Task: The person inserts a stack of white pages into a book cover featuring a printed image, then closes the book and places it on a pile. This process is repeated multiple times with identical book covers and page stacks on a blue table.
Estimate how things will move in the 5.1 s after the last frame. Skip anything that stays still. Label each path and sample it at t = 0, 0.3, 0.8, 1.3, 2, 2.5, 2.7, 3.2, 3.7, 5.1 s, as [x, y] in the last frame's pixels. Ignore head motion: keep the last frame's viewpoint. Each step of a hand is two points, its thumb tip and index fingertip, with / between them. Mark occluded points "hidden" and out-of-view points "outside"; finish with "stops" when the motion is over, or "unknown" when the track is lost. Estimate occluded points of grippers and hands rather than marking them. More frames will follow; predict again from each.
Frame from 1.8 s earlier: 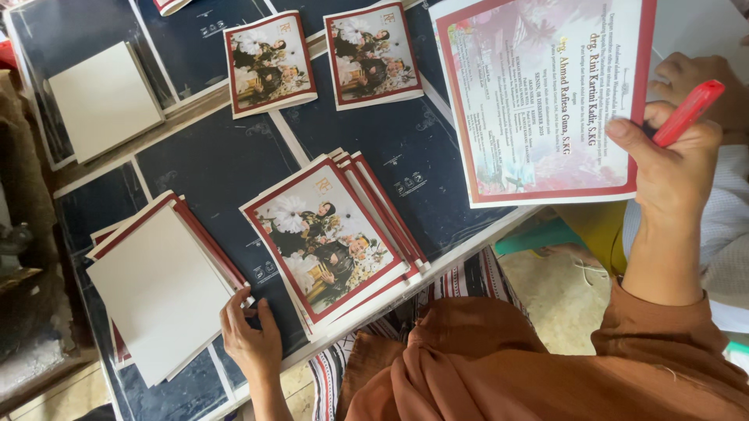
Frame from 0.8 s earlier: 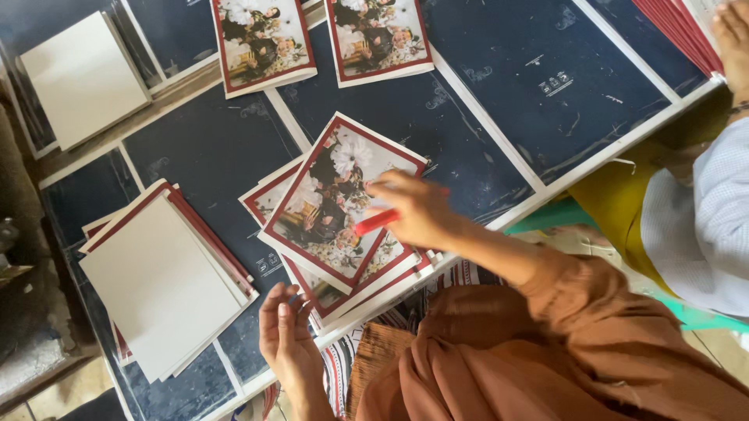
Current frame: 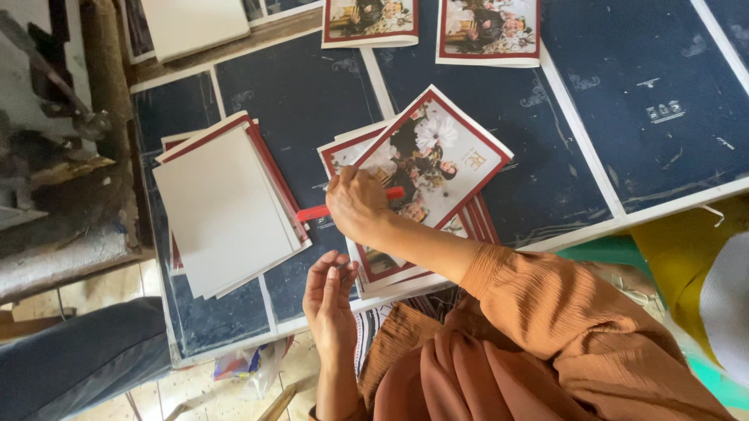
red craft knife: [349, 203] [339, 198] [404, 264] [415, 266] [464, 265] [619, 199] [666, 185] [511, 209] [479, 218] [478, 217]
red-bordered photo cover: [428, 164] [421, 175] [394, 205] [415, 216] [414, 244] [428, 198] [428, 198] [428, 198] [428, 198] [430, 177]
white insert sheet: [222, 213] [222, 213] [222, 213] [222, 213] [222, 213] [222, 213] [222, 213] [233, 174] [379, 189] [371, 213]
left hand: [333, 271]/[335, 256] [333, 265]/[335, 249] [371, 279]/[362, 270] [405, 296]/[376, 278] [346, 289]/[345, 285] [319, 283]/[304, 279] [230, 255]/[161, 271] [232, 282]/[218, 286] [357, 266]/[341, 237] [354, 262]/[337, 227]
right hand: [347, 195]/[346, 180] [343, 209]/[349, 199] [384, 282]/[386, 286] [390, 290]/[391, 293] [443, 268]/[442, 252] [585, 215]/[588, 204] [616, 193]/[621, 179] [479, 221]/[495, 224] [450, 227]/[458, 205] [457, 233]/[447, 199]

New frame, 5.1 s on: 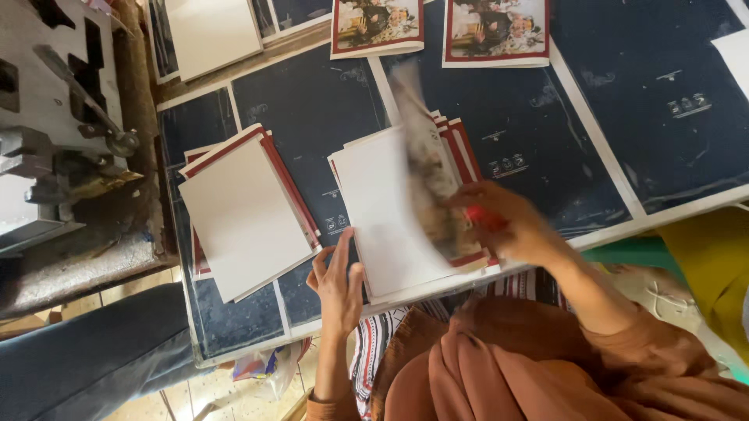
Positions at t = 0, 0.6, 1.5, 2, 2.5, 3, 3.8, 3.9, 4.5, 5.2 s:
red craft knife: [487, 219] [497, 225] [493, 75] [482, 136] [586, 227] [607, 225] [492, 213] [492, 213] [491, 221] [635, 158]
red-bordered photo cover: [431, 181] [400, 204] [410, 214] [410, 214] hidden hidden hidden hidden hidden hidden
red-bordered photo cover: hidden [466, 49] [487, 13] [444, 90] [446, 192] [457, 183] [457, 183] [457, 183] [457, 183] [469, 185]
white insert sheet: [246, 220] [246, 220] [246, 220] [246, 220] [246, 220] [240, 217] [394, 189] [396, 189] [399, 198] [408, 208]
left hand: [364, 264]/[347, 230] [396, 282]/[370, 238] [390, 259]/[378, 236] [382, 246]/[370, 224] [372, 270]/[368, 269] [250, 254]/[203, 263] [376, 266]/[360, 236] [377, 266]/[361, 235] [378, 265]/[364, 232] [377, 265]/[355, 228]
right hand: [466, 235]/[455, 201] [471, 228]/[455, 217] [480, 77]/[475, 64] [469, 146]/[472, 139] [548, 227]/[560, 253] [571, 235]/[580, 237] [465, 223]/[475, 201] [465, 222]/[475, 201] [460, 225]/[470, 204] [592, 174]/[555, 154]

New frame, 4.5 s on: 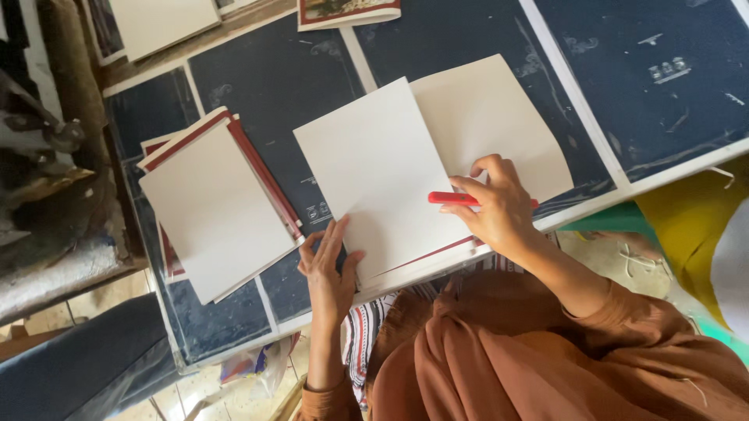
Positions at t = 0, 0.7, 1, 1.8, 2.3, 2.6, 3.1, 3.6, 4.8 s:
red craft knife: [477, 200] [623, 126] [437, 213] [481, 205] [376, 18] [386, 83] [424, 270] [611, 175] [469, 201]
red-bordered photo cover: [468, 152] [456, 164] [381, 178] [381, 181] [395, 184] [395, 184] hidden hidden hidden
red-bordered photo cover: [349, 12] [349, 12] [349, 12] [349, 12] outside [321, 46] [371, 208] [424, 172] [450, 154]
white insert sheet: [380, 181] [391, 192] hidden hidden hidden hidden hidden hidden hidden
white insert sheet: [217, 213] [217, 213] [217, 213] [217, 213] [217, 213] [217, 213] [217, 213] [217, 213] [366, 188]
left hand: [364, 253]/[347, 220] [362, 253]/[336, 217] [342, 246]/[327, 214] [370, 254]/[353, 218] [366, 253]/[356, 220] [329, 254]/[327, 221] [378, 268]/[376, 271] [349, 281]/[344, 281] [334, 266]/[314, 246]
right hand: [445, 206]/[455, 184] [579, 145]/[541, 126] [418, 242]/[404, 189] [454, 210]/[439, 212] [363, 14]/[359, 12] [371, 98]/[389, 106] [402, 264]/[392, 259] [575, 173]/[577, 169] [437, 209]/[443, 174]

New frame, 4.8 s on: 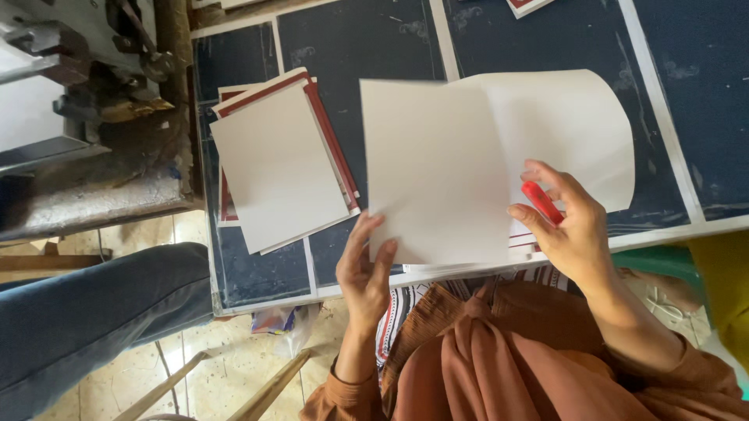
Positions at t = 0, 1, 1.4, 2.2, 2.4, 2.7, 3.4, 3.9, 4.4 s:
red craft knife: [543, 205] [531, 199] [650, 164] [524, 237] [525, 237] [550, 227] [653, 4] outside [562, 276]
red-bordered photo cover: [527, 158] [527, 158] [503, 166] [462, 181] [461, 184] [462, 186] [469, 194] [469, 194] hidden
red-bordered photo cover: hidden hidden hidden hidden hidden hidden outside outside [478, 195]
white insert sheet: [438, 173] [436, 153] [448, 174] hidden hidden hidden hidden hidden hidden
left hand: [392, 242]/[379, 218] [397, 232]/[396, 205] [400, 241]/[399, 209] [428, 264]/[406, 219] [428, 266]/[413, 226] [429, 266]/[416, 228] [428, 270]/[417, 232] [430, 266]/[415, 232] [418, 256]/[416, 250]
right hand: [507, 207]/[521, 173] [498, 193]/[510, 175] [626, 164]/[645, 171] [477, 260]/[472, 213] [478, 262]/[476, 216] [520, 236]/[509, 208] outside outside [542, 256]/[536, 261]

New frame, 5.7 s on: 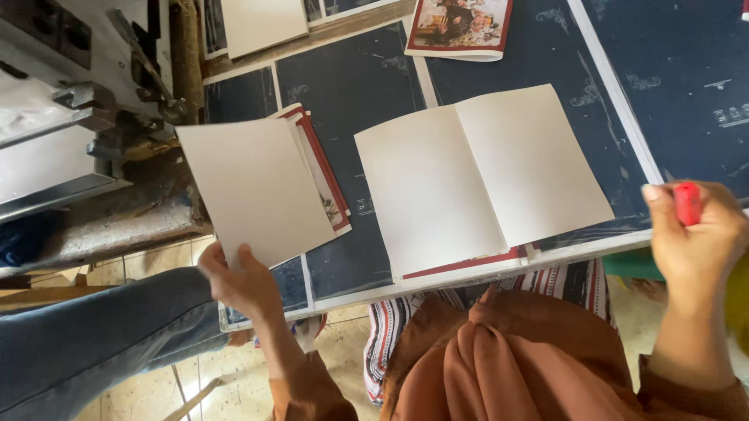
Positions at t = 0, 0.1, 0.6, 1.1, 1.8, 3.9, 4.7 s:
red craft knife: [687, 205] [645, 212] [534, 211] [514, 216] [609, 267] hidden [540, 137]
red-bordered photo cover: [481, 178] [481, 178] [481, 178] [481, 178] [520, 170] [443, 193] [443, 193]
white insert sheet: [258, 193] [240, 175] [424, 163] [421, 175] [443, 190] hidden hidden
left hand: [243, 251]/[222, 247] [249, 252]/[234, 256] [388, 249]/[379, 222] [398, 256]/[387, 227] [400, 255]/[402, 227] [228, 373]/[241, 370] [291, 377]/[278, 383]
right hand: [650, 186]/[656, 196] [607, 193]/[609, 201] [492, 216]/[503, 194] [482, 213]/[494, 192] [565, 271]/[593, 282] unknown

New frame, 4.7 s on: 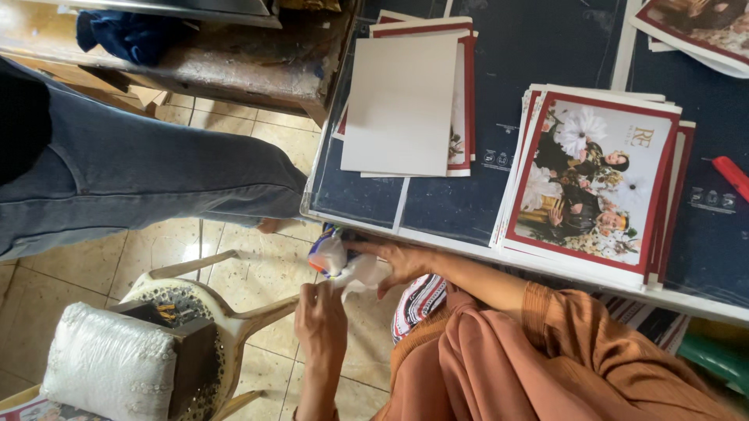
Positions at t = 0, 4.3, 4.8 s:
clear plastic bag with blue packet: [348, 263] [401, 255] [401, 255]
right hand: [377, 299]/[348, 244] outside outside

